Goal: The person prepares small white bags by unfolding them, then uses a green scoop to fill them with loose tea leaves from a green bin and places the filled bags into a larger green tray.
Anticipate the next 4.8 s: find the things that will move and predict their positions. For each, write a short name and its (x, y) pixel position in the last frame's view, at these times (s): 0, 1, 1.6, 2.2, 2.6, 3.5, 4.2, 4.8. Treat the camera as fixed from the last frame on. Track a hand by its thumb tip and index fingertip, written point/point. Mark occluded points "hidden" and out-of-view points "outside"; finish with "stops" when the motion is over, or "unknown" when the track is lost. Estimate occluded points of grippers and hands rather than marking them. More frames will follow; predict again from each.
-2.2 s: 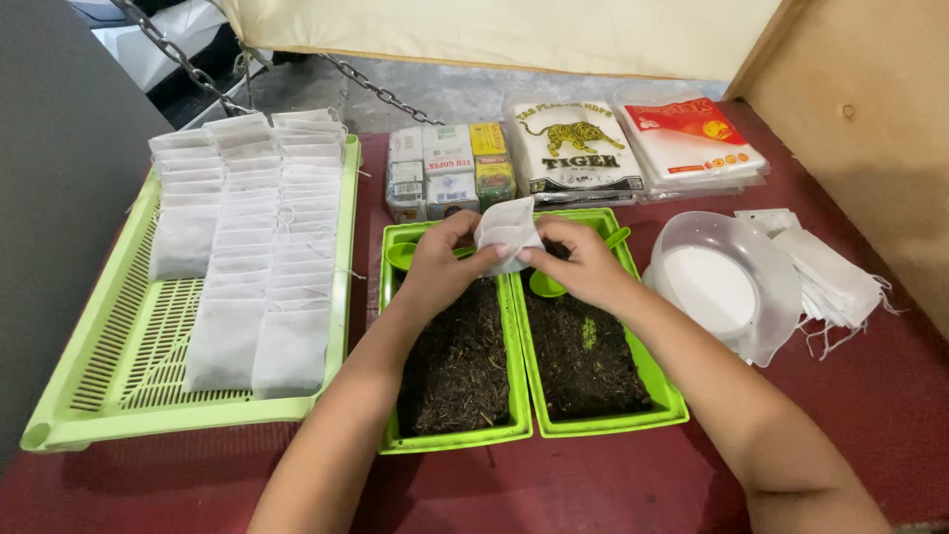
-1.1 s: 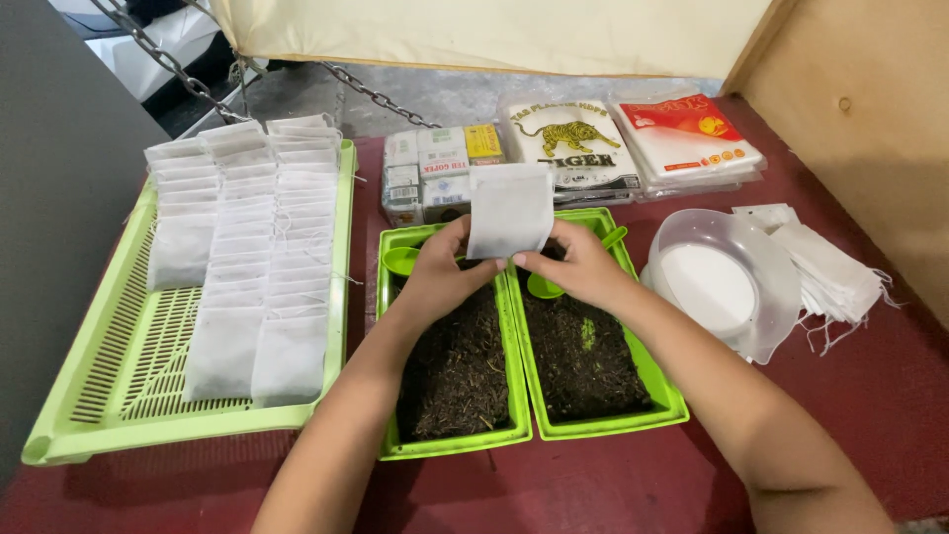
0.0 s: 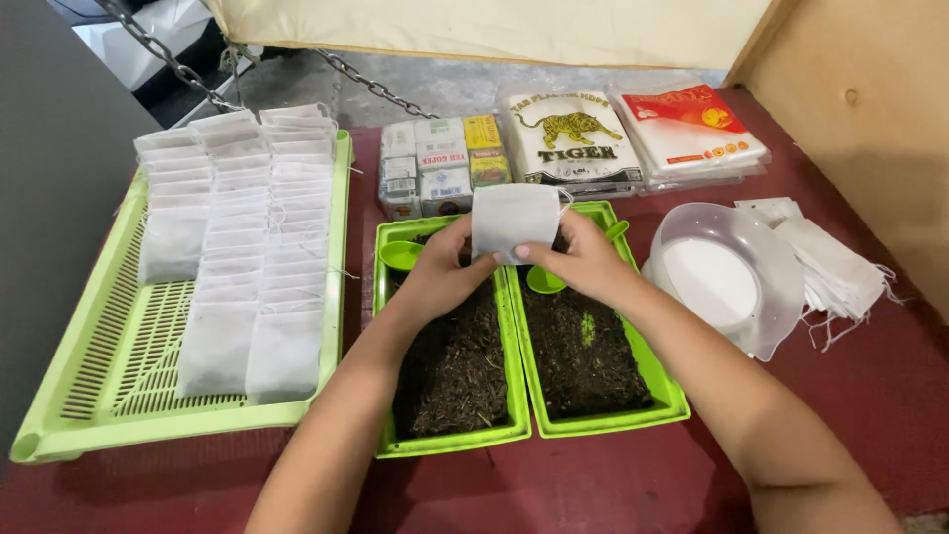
left hand: (500, 252)/(501, 215) (506, 248)/(502, 216) (501, 260)/(501, 226) (503, 248)/(498, 218) (502, 240)/(498, 220) (505, 231)/(498, 224) (495, 233)/(488, 230) (497, 228)/(493, 233)
right hand: (523, 249)/(521, 217) (516, 256)/(506, 232) (517, 255)/(506, 232) (517, 258)/(510, 226) (522, 244)/(518, 216) stops

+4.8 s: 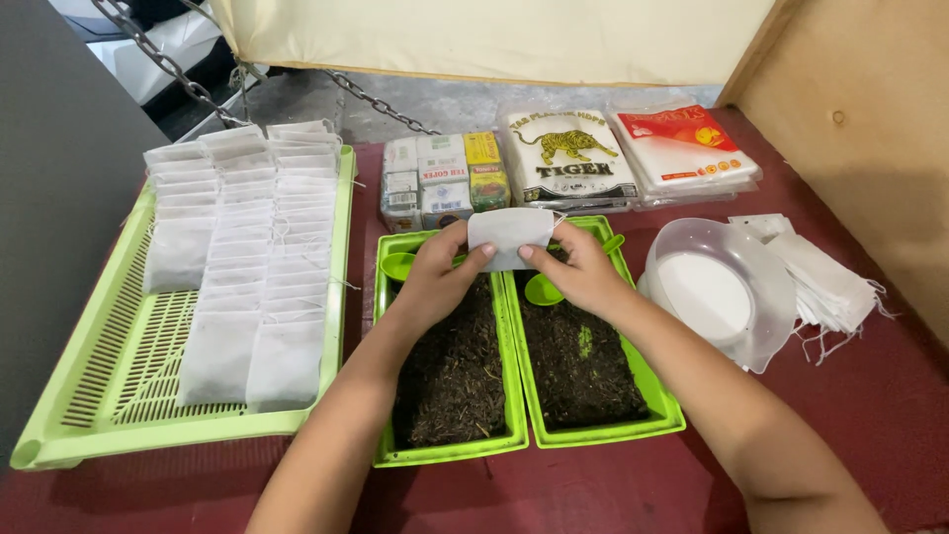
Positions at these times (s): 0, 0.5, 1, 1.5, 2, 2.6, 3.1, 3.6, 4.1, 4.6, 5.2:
white tea bag filled with tea leaves: (510, 236) (524, 237) (527, 238) (531, 233) (531, 236) (526, 239) (528, 239) (530, 240) (518, 245) (510, 226) (454, 194)
left hand: (494, 242)/(490, 246) (504, 258)/(495, 258) (505, 263)/(505, 256) (504, 254)/(507, 252) (508, 259)/(503, 259) (507, 261)/(500, 259) (505, 266)/(490, 270) (503, 268)/(484, 268) (492, 261)/(478, 267) (501, 253)/(492, 250) (438, 210)/(441, 202)
right hand: (523, 251)/(516, 228) (515, 261)/(506, 232) (517, 258)/(506, 232) (521, 252)/(508, 228) (522, 252)/(509, 228) (515, 265)/(507, 232) (517, 263)/(508, 235) (518, 274)/(509, 236) (512, 282)/(507, 233) (523, 245)/(514, 231) (519, 282)/(506, 236)

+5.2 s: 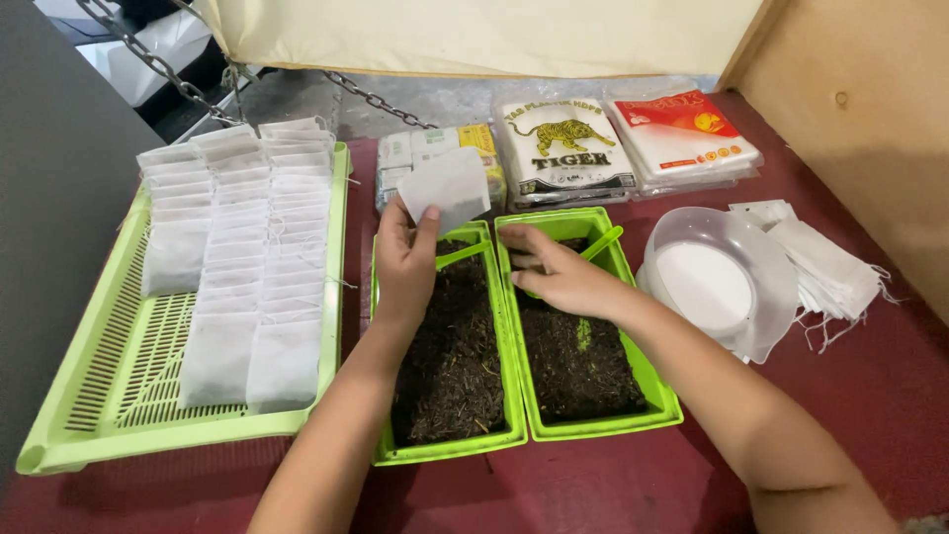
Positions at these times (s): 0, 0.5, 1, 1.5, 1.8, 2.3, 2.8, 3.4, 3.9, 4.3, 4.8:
white tea bag filled with tea leaves: (446, 190) (467, 211) (519, 234) (655, 219) (735, 225) (723, 221) stops
left hand: (431, 206)/(434, 198) (452, 216)/(453, 210) (508, 266)/(502, 230) (611, 243)/(612, 203) (679, 243)/(695, 208) (688, 227)/(692, 193) (682, 209)/(678, 171) (677, 207)/(673, 176) (680, 204)/(676, 175) (680, 206)/(677, 178) (689, 211)/(680, 187)
right hand: (516, 277)/(502, 230) (510, 285)/(499, 232) (541, 240)/(534, 216) (689, 213)/(680, 164) (772, 218)/(763, 191) (743, 213)/(743, 191) (769, 192)/(770, 160) (802, 182)/(800, 158) (798, 182)/(799, 156) (775, 192)/(780, 164) (743, 202)/(747, 191)

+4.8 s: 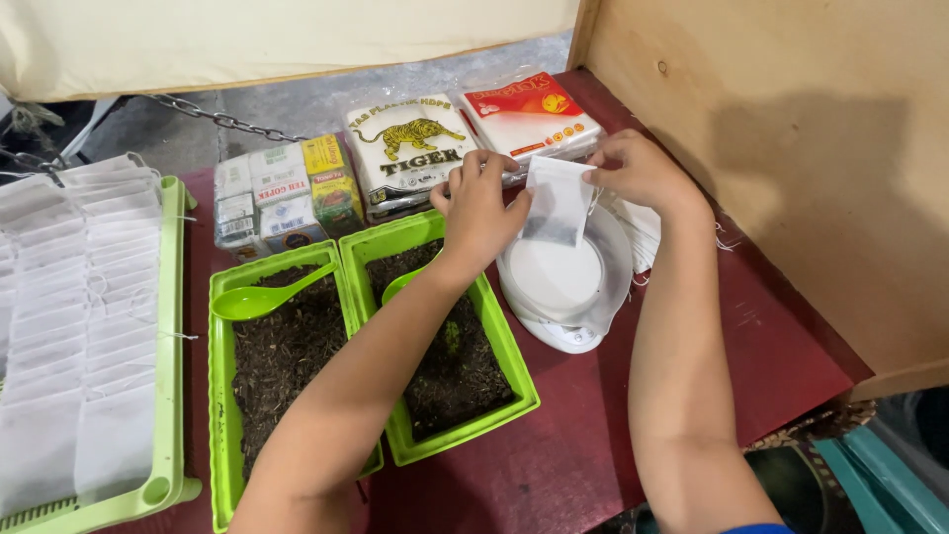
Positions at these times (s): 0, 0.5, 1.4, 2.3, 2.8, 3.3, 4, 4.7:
white tea bag filled with tea leaves: (558, 200) (515, 188) (282, 364) (7, 439) (46, 461) stops
left hand: (524, 198)/(513, 175) (516, 198)/(511, 189) (242, 372)/(242, 350) outside (1, 517)/(12, 494) (25, 482)/(1, 490) (21, 436)/(1, 416) (394, 311)/(383, 255)
right hand: (582, 179)/(586, 167) (550, 173)/(550, 156) (307, 352)/(285, 335) (52, 399)/(26, 376) (77, 429)/(41, 405) (94, 425)/(69, 409) (142, 420)/(117, 395) (478, 233)/(466, 205)

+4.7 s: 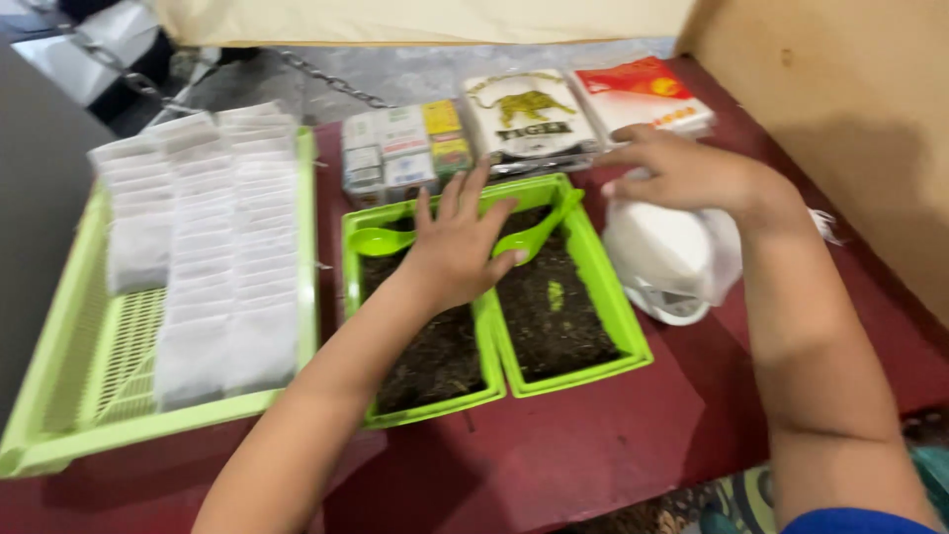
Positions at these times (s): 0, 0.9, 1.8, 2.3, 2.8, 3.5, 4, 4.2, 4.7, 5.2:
empty white drawstring tea bag: hidden (782, 219) (789, 135) (711, 118) (546, 132) (477, 235) (464, 246) (466, 232) (476, 240) (491, 261)
left hand: (518, 258)/(511, 206) (751, 202)/(759, 199) (738, 166)/(793, 111) (702, 110)/(699, 101) (531, 142)/(519, 156) (459, 202)/(474, 174) (454, 218)/(466, 214) (453, 223)/(454, 219) (459, 231)/(466, 225) (465, 239)/(472, 233)
right hand: (608, 191)/(592, 167) (765, 215)/(768, 194) (787, 115)/(791, 112) (755, 172)/(758, 191) (644, 166)/(630, 139) (503, 202)/(493, 208) (500, 217)/(494, 214) (498, 222)/(496, 212) (496, 218)/(494, 223) (500, 220)/(503, 222)

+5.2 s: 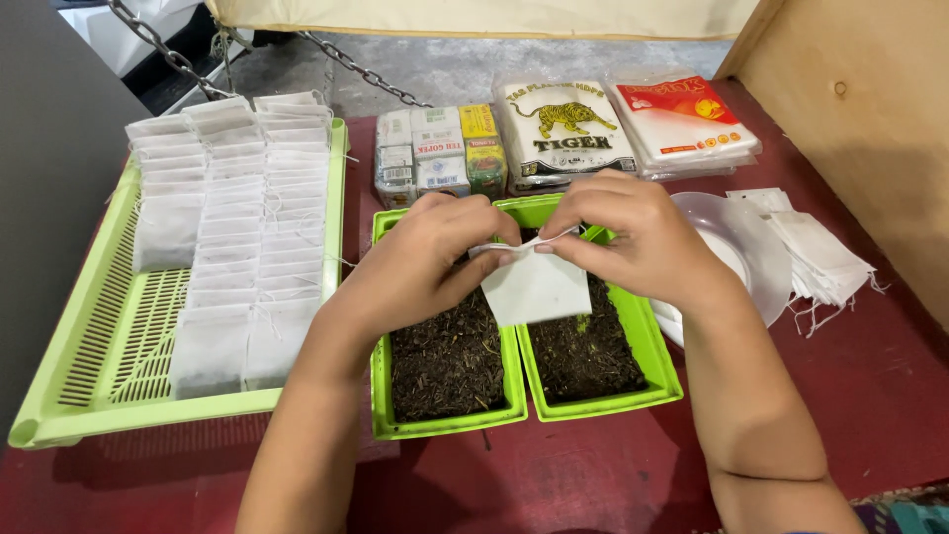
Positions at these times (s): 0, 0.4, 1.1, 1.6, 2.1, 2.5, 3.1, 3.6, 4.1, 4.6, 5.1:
empty white drawstring tea bag: (534, 282) (518, 265) (522, 268) (521, 258) (512, 263) (519, 271) (507, 240) (511, 237) (506, 252) (503, 258) (499, 232)
left hand: (509, 257)/(518, 252) (503, 247)/(498, 248) (500, 264)/(493, 261) (498, 263)/(496, 254) (490, 244)/(483, 244) (509, 256)/(502, 254) (509, 281)/(514, 151) (512, 285)/(521, 170) (511, 249)/(522, 193) (519, 303)/(525, 179) (515, 264)/(513, 158)
right hand: (545, 240)/(549, 243) (543, 240)/(544, 242) (531, 255)/(526, 254) (537, 251)/(532, 245) (540, 255)/(544, 254) (533, 259)/(545, 254) (539, 241)/(544, 235) (544, 233)/(555, 232) (533, 265)/(547, 253) (528, 262)/(522, 262) (533, 252)/(511, 251)

